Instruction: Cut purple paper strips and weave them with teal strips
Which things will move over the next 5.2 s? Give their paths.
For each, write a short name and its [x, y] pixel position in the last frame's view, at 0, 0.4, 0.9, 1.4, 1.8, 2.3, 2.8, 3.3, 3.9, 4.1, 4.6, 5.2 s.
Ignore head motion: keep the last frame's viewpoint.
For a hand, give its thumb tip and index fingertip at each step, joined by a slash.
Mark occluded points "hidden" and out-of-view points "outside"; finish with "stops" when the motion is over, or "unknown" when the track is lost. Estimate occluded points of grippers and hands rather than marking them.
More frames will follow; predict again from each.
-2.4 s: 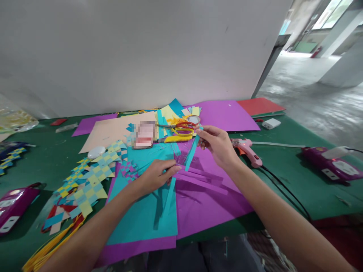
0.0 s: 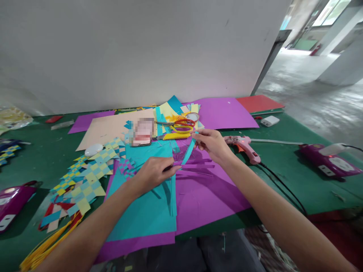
purple and teal paper strip weave: [178, 165] [178, 166] [179, 169] [178, 163] [177, 161] [175, 160] [174, 158] [174, 155] [175, 151] stops
left hand: [179, 166]/[166, 173] [178, 168]/[167, 175] [182, 173]/[171, 176] [180, 166]/[167, 172] [178, 163]/[167, 171] [176, 159]/[168, 169] [174, 157]/[167, 167] [175, 155]/[164, 167] [178, 155]/[173, 168] [174, 151]/[169, 162] [175, 152]/[169, 163] [176, 154]/[171, 169]
right hand: [190, 134]/[192, 136] [192, 134]/[192, 134] [190, 139]/[187, 134] [186, 136]/[183, 131] [181, 148]/[175, 143] [180, 155]/[172, 148] [182, 162]/[172, 154] [182, 156]/[172, 145] [184, 151]/[174, 139] [180, 160]/[174, 145] [182, 160]/[188, 163] [181, 153]/[184, 166]

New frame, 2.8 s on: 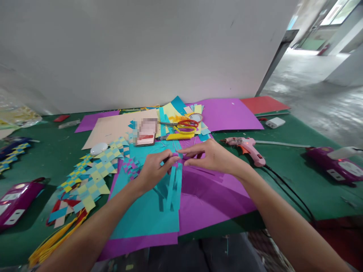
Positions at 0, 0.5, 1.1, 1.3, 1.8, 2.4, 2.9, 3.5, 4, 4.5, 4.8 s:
purple and teal paper strip weave: [178, 159] [177, 155] [179, 152] [179, 150] [179, 151] [181, 152] [181, 151] [180, 151] [180, 145] [174, 149] [173, 149]
left hand: [177, 157]/[171, 167] [179, 155]/[168, 167] [182, 155]/[176, 168] [178, 152]/[173, 162] [179, 152]/[173, 163] [180, 155]/[175, 169] [180, 155]/[177, 167] [180, 155]/[180, 166] [174, 149]/[174, 145] [179, 152]/[177, 161] [180, 153]/[175, 162]
right hand: [186, 163]/[176, 154] [186, 156]/[176, 146] [188, 151]/[178, 139] [184, 160]/[178, 145] [186, 161]/[192, 164] [185, 154]/[187, 167] [184, 156]/[190, 167] [184, 159]/[194, 166] [188, 146]/[186, 151] [187, 151]/[177, 148] [192, 153]/[175, 145]

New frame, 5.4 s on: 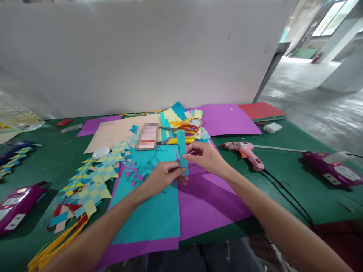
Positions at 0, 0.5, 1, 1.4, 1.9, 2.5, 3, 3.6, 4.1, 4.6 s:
purple and teal paper strip weave: [182, 159] [184, 160] [183, 159] [179, 155] [172, 148] [172, 149] [172, 149] [174, 151] [171, 149] [171, 148]
left hand: [188, 170]/[186, 179] [189, 171]/[188, 181] [188, 166]/[184, 175] [182, 158]/[182, 165] [170, 149]/[170, 154] [170, 149]/[169, 156] [172, 149]/[171, 155] [173, 151]/[173, 158] [171, 149]/[169, 152] [170, 149]/[164, 154]
right hand: [183, 156]/[187, 158] [181, 160]/[194, 164] [184, 151]/[189, 160] [183, 152]/[186, 159] [182, 164]/[187, 170] [181, 164]/[188, 171] [180, 165]/[187, 171] [180, 165]/[184, 172] [181, 160]/[183, 167] [183, 160]/[181, 165]

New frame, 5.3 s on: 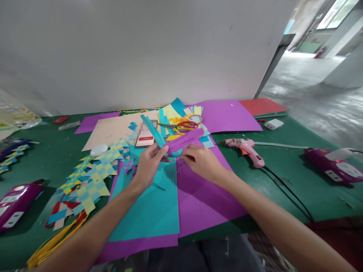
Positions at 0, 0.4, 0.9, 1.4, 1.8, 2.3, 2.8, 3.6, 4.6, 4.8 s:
purple and teal paper strip weave: [172, 147] [173, 148] [174, 148] [174, 149] [175, 151] [177, 154] [171, 145] [176, 155] [182, 173] [184, 175]
left hand: [170, 148]/[163, 156] [172, 149]/[163, 156] [172, 147]/[166, 156] [173, 149]/[169, 158] [175, 153]/[172, 164] [174, 158]/[171, 165] [169, 147]/[166, 156] [177, 156]/[162, 169] [187, 178]/[174, 183] [189, 182]/[173, 185]
right hand: [183, 156]/[184, 162] [180, 158]/[188, 166] [180, 157]/[188, 166] [178, 156]/[189, 165] [176, 156]/[191, 164] [179, 159]/[186, 164] [181, 157]/[187, 162] [176, 163]/[185, 167] [187, 164]/[188, 166] [187, 155]/[191, 160]

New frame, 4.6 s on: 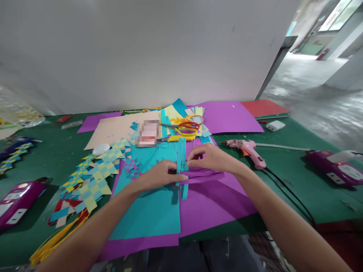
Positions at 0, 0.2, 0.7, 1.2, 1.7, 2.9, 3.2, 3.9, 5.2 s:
purple and teal paper strip weave: [184, 173] [185, 175] [187, 175] [187, 173] [187, 172] [187, 169] [187, 168] [185, 163] [184, 165]
left hand: [188, 178]/[175, 183] [190, 182]/[174, 185] [193, 180]/[180, 181] [190, 179]/[180, 181] [190, 175]/[180, 180] [187, 172]/[188, 171] [187, 168]/[183, 171] [186, 159]/[188, 160] [190, 168]/[190, 163]
right hand: [188, 164]/[189, 166] [189, 155]/[192, 160] [191, 149]/[194, 153] [196, 151]/[197, 152] [198, 148]/[201, 150] [189, 155]/[194, 158] [187, 156]/[197, 158] [186, 151]/[195, 154] [184, 156]/[190, 159]

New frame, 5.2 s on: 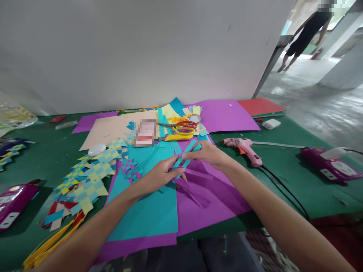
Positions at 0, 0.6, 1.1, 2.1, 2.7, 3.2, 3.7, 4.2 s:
purple and teal paper strip weave: [181, 165] [179, 161] [179, 163] [177, 160] [179, 156] [180, 155] [179, 156] [180, 153]
left hand: [187, 167]/[187, 162] [185, 161]/[181, 158] [188, 167]/[183, 163] [183, 158]/[179, 158] [185, 158]/[176, 167] [182, 160]/[173, 165] [182, 162]/[179, 159] [181, 157]/[178, 160]
right hand: [181, 155]/[188, 158] [183, 155]/[186, 154] [181, 153]/[186, 160] [181, 161]/[188, 166] [182, 160]/[198, 159] [183, 158]/[195, 159] [181, 157]/[192, 164] [183, 154]/[189, 164]

